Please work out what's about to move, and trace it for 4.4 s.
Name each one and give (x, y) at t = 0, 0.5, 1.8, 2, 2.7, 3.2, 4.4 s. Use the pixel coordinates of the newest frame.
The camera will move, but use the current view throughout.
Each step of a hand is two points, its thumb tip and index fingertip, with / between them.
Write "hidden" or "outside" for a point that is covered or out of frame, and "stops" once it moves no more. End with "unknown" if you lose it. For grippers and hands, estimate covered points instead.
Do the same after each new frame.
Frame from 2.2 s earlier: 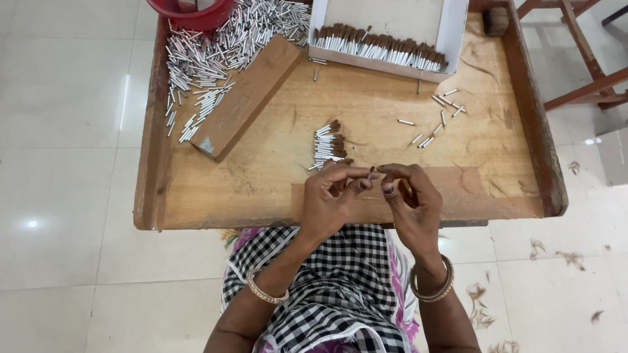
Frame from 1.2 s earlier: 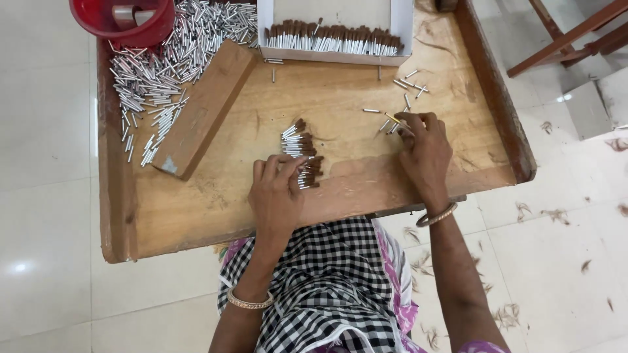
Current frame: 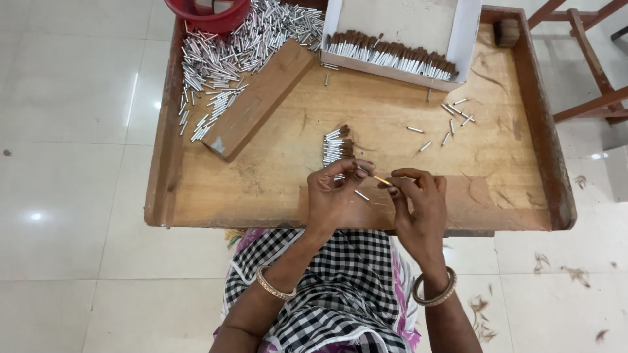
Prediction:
thin yellow stick tool: (385, 181) (418, 191) (379, 191) (377, 191) (423, 192) (383, 177) (381, 184)
silver ferrule with bristles: (364, 171) (372, 183) hidden hidden hidden hidden hidden
silver ferrule with bristles: (362, 195) hidden (350, 179) (354, 184) (374, 192) (345, 172) hidden
silver ferrule with bristles: (425, 146) (425, 146) (425, 146) (425, 146) (425, 146) (425, 146) (362, 175)
left hand: (366, 174)/(368, 170) (371, 190)/(375, 182) (356, 179)/(356, 175) (360, 184)/(360, 181) (369, 198)/(376, 191) (349, 176)/(352, 170) (369, 177)/(368, 173)
right hand: (397, 188)/(391, 179) (392, 180)/(381, 176) (389, 196)/(386, 186) (391, 198)/(384, 190) (385, 190)/(381, 187) (393, 182)/(390, 173) (395, 190)/(387, 180)

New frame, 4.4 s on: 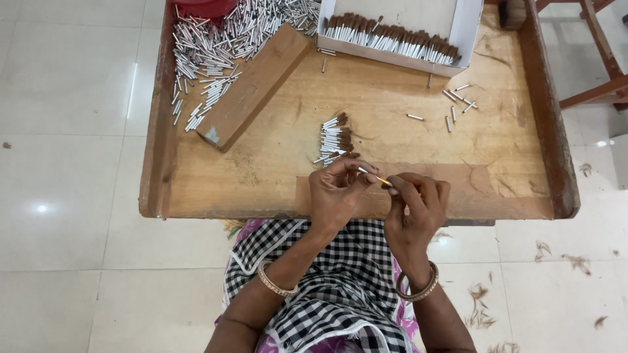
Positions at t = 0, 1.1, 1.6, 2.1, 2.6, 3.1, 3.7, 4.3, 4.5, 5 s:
thin yellow stick tool: (386, 182) (377, 191) (398, 153) (384, 179) (384, 188) (386, 201) (389, 217) (419, 188) (434, 164) (463, 119)
silver ferrule with bristles: (415, 117) (415, 117) (383, 165) (357, 171) (367, 179) (378, 189) (373, 184) (379, 186) (377, 185) (353, 153)
silver ferrule with bristles: (448, 124) (448, 124) (448, 124) (448, 124) (448, 124) (448, 124) (448, 124) (448, 124) (448, 124) (419, 147)
left hand: (374, 175)/(373, 171) (366, 182)/(373, 177) (374, 174)/(367, 153) (361, 171)/(363, 167) (371, 178)/(372, 176) (373, 196)/(377, 186) (373, 190)/(379, 190) (377, 195)/(378, 180) (377, 198)/(378, 185) (348, 164)/(353, 150)
right hand: (400, 188)/(392, 178) (386, 184)/(383, 180) (382, 163)/(382, 159) (401, 188)/(393, 179) (391, 192)/(384, 183) (385, 185)/(385, 181) (375, 194)/(380, 198) (389, 188)/(378, 170) (382, 185)/(380, 173) (460, 127)/(473, 121)

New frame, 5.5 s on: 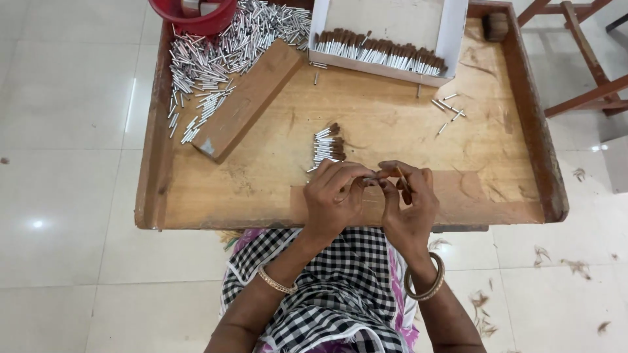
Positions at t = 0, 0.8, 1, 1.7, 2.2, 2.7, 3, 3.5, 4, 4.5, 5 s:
thin yellow stick tool: (403, 179) hidden hidden (377, 192) (398, 146) (397, 154) (399, 176) (374, 190) (404, 155) (429, 126) (450, 101)
silver ferrule with bristles: (373, 177) (364, 178) (369, 190) (355, 179) hidden hidden hidden hidden hidden hidden hidden
silver ferrule with bristles: (442, 128) (442, 128) (442, 128) (442, 128) (390, 151) (400, 164) (378, 183) (350, 180) (365, 190) (359, 191) (363, 157)
silver ferrule with bristles: (446, 104) (446, 104) (446, 104) (446, 104) (446, 104) (446, 104) (446, 104) (446, 104) (446, 104) (446, 104) (427, 125)
left hand: (364, 176)/(365, 171) (360, 187)/(361, 175) (370, 199)/(371, 185) (355, 185)/(360, 178) (363, 174)/(365, 155) (360, 177)/(365, 160) (374, 182)/(368, 175) (355, 182)/(354, 178) (363, 196)/(363, 186) (360, 194)/(365, 196) (330, 170)/(336, 161)
right hand: (383, 181)/(382, 169) (382, 188)/(381, 181) (378, 186)/(377, 182) (390, 182)/(383, 183) (396, 156)/(398, 150) (405, 168)/(404, 161) (377, 183)/(379, 178) (393, 199)/(383, 190) (373, 190)/(370, 180) (363, 197)/(365, 192) (453, 111)/(455, 102)

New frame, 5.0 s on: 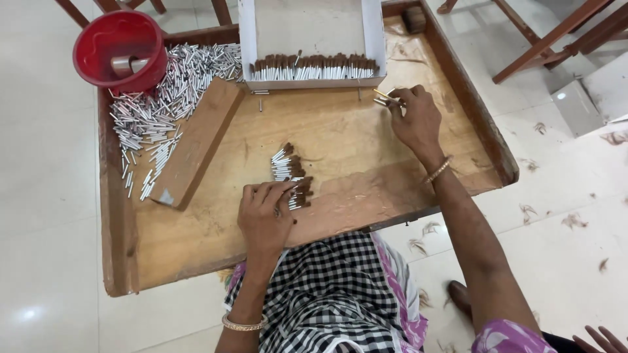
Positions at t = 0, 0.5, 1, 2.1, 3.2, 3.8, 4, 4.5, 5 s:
thin yellow stick tool: (388, 97) (345, 161) (345, 172) (341, 168) (311, 208) (316, 214) (321, 207) (335, 189) (347, 174)
silver ferrule with bristles: (380, 102) (338, 168) hidden hidden (286, 210) (297, 216) (309, 210) (308, 212) (285, 200)
silver ferrule with bristles: (363, 130) (351, 155) (339, 180) hidden (339, 181) (339, 181) (339, 181) (339, 181) (345, 178)
left hand: (287, 193)/(290, 182) (316, 189)/(317, 172) (323, 182)/(328, 167) (240, 223)/(239, 216) (290, 207)/(290, 207) (300, 212)/(298, 208) (303, 215)/(306, 205) (316, 219)/(319, 219) (283, 203)/(289, 192)
right hand: (393, 106)/(392, 97) (355, 165)/(349, 160) (349, 176)/(339, 160) (344, 174)/(343, 170) (321, 206)/(314, 201) (330, 213)/(323, 207) (330, 211)/(327, 203) (333, 208)/(319, 204) (349, 179)/(347, 174)

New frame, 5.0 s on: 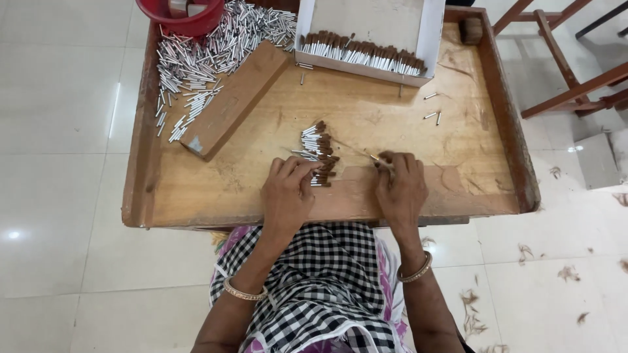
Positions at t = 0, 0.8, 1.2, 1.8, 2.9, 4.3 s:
thin yellow stick tool: (381, 162) (365, 183) (358, 183) hidden (365, 174) (407, 192)
silver ferrule with bristles: (378, 165) (341, 173) (340, 174) (343, 181) hidden hidden
silver ferrule with bristles: (438, 119) (438, 119) (438, 119) (438, 119) (351, 178) (357, 194)
left hand: (313, 174)/(322, 164) (345, 175)/(345, 170) (345, 174)/(345, 168) (349, 187)/(353, 186) (348, 182)/(350, 171) (344, 194)/(353, 189)
right hand: (381, 167)/(381, 162) (381, 191)/(373, 184) (372, 187)/(366, 180) (373, 183)/(360, 176) (364, 173)/(369, 158) (366, 190)/(362, 189)

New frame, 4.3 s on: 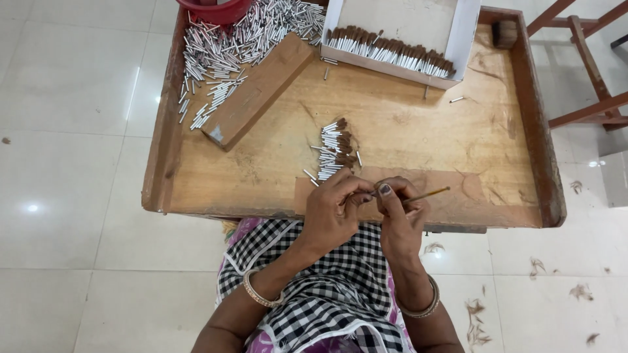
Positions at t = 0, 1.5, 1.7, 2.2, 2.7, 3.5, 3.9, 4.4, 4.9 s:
thin yellow stick tool: (428, 194) (381, 183) (375, 185) hidden hidden (400, 158) (395, 176) (382, 183) (402, 146)
silver ferrule with bristles: (358, 158) (349, 173) (351, 176) (371, 190) (370, 186) hidden hidden hidden hidden
silver ferrule with bristles: (456, 99) (456, 99) (456, 99) (456, 99) (456, 99) (397, 167) (375, 180) (360, 173) (375, 195)
left hand: (363, 193)/(373, 189) (355, 175)/(353, 172) (358, 178)/(356, 174) (367, 194)/(371, 191) (371, 193)/(376, 193) (385, 178)/(378, 158) (373, 180)/(370, 173) (365, 174)/(363, 169) (373, 196)/(377, 190)
right hand: (385, 190)/(381, 189) (395, 191)/(388, 185) (393, 194)/(385, 186) (378, 188)/(375, 181) (372, 197)/(373, 191) (390, 166)/(390, 164) (384, 181)/(393, 171) (404, 192)/(394, 184) (381, 190)/(381, 185)

